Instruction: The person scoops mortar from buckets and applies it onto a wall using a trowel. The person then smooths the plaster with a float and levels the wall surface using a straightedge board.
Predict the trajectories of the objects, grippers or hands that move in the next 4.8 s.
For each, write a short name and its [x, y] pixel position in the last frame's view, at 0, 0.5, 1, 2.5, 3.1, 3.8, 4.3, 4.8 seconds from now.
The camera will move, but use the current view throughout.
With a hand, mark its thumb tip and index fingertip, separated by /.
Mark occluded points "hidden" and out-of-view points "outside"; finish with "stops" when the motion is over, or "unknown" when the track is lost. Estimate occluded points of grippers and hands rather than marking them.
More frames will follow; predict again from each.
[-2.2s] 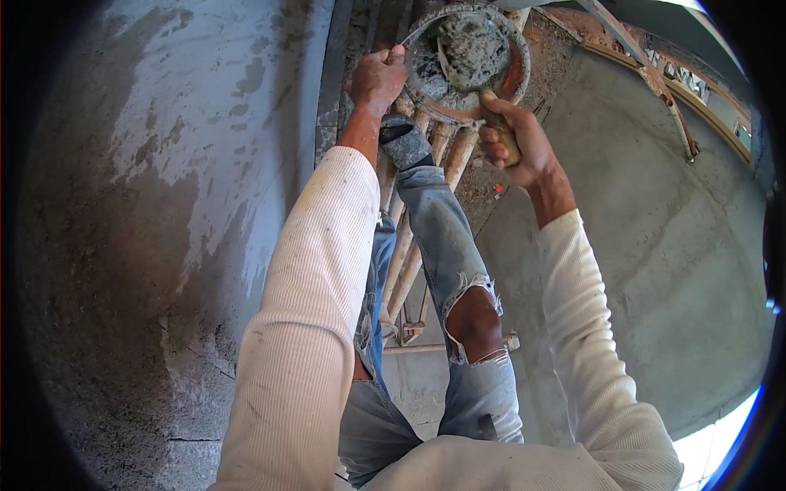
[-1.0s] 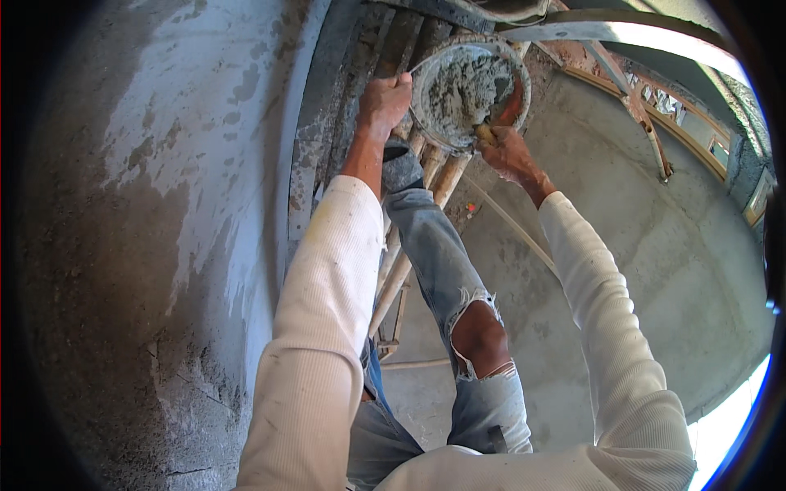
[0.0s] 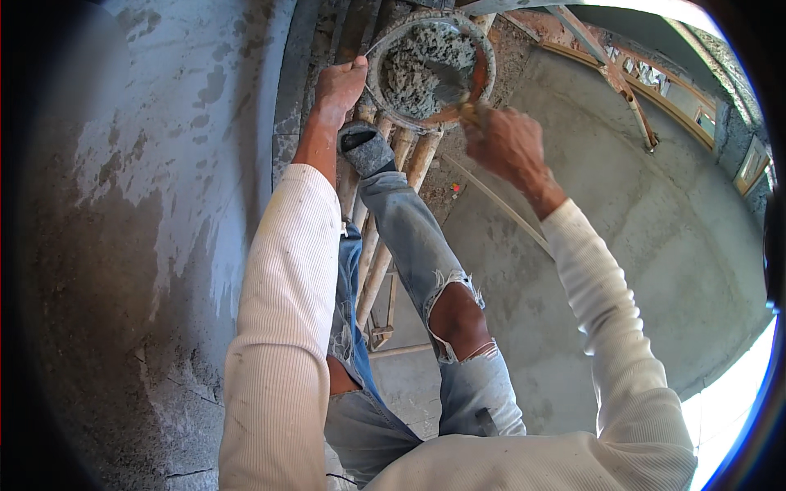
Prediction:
wooden-handled trowel: [459, 101] [501, 83] [457, 140] [476, 194] [456, 115] stops
orange mortar bucket with wire handle: [430, 70] [440, 69] stops
small clear plastic cup: hidden hidden hidden [494, 86] outside [455, 40] hidden hidden
left hand: [371, 64]/[366, 73] [380, 45]/[379, 51] outside [506, 109]/[499, 115] outside [461, 47]/[435, 23] [304, 432]/[294, 427] [280, 469]/[265, 473]
right hand: [471, 117]/[482, 126] [507, 120]/[515, 120] [454, 174]/[454, 175] [467, 201]/[469, 197] [480, 29]/[489, 33] outside outside outside

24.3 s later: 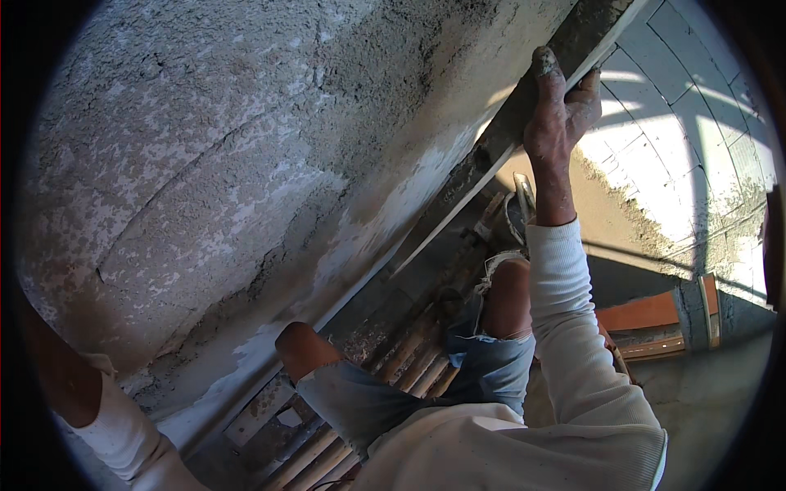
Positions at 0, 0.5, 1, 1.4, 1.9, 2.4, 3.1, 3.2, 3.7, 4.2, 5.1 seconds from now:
long straightedge board: [522, 117] [490, 115] [468, 116] [475, 104] [504, 40] [479, 38] [493, 51] [486, 50] [471, 61] [472, 71] [496, 76]
right hand: [544, 54]/[556, 44] [467, 110]/[489, 93] [415, 176]/[430, 157] [427, 137]/[443, 133] [452, 110]/[465, 105] [415, 137]/[429, 135] [485, 58]/[505, 48] [476, 63]/[497, 52] [466, 79]/[493, 69] [475, 78]/[501, 68] [521, 53]/[519, 55]

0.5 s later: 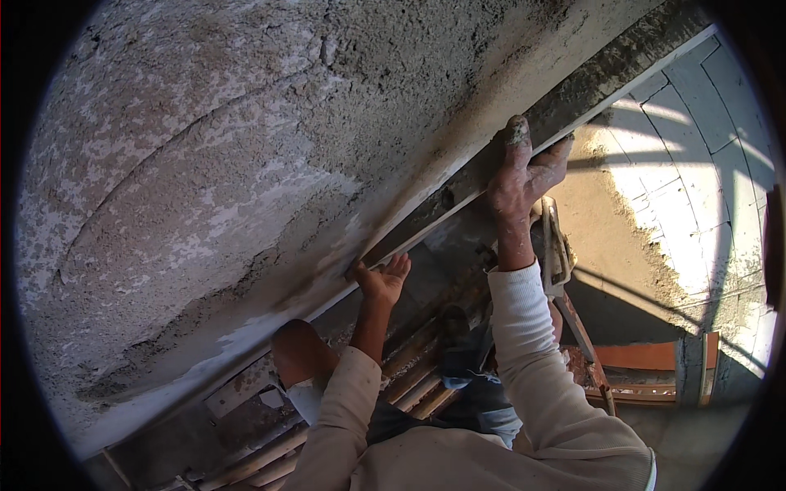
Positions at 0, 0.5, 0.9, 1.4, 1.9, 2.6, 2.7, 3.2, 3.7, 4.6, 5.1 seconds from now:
long straightedge board: [534, 129] [507, 125] [517, 113] [559, 49] [531, 43] [544, 59] [537, 57] [518, 66] [518, 76] [542, 87] [541, 100]
left hand: [356, 254]/[381, 245] [346, 248]/[358, 240] [359, 230]/[372, 222] [368, 221]/[383, 210] [345, 242]/[361, 227] [359, 232]/[374, 224] [355, 236]/[369, 229] [348, 240]/[361, 234] [344, 244]/[359, 236] [380, 214]/[393, 209] [385, 209]/[398, 204]
right hand: [517, 120]/[543, 105] [441, 186]/[461, 166] [462, 142]/[479, 140] [496, 116]/[510, 113] [447, 140]/[464, 140] [543, 63]/[565, 57] [532, 68]/[556, 60] [518, 83]/[547, 79] [526, 84]/[554, 79] [576, 67]/[571, 69] [581, 70]/[576, 75]

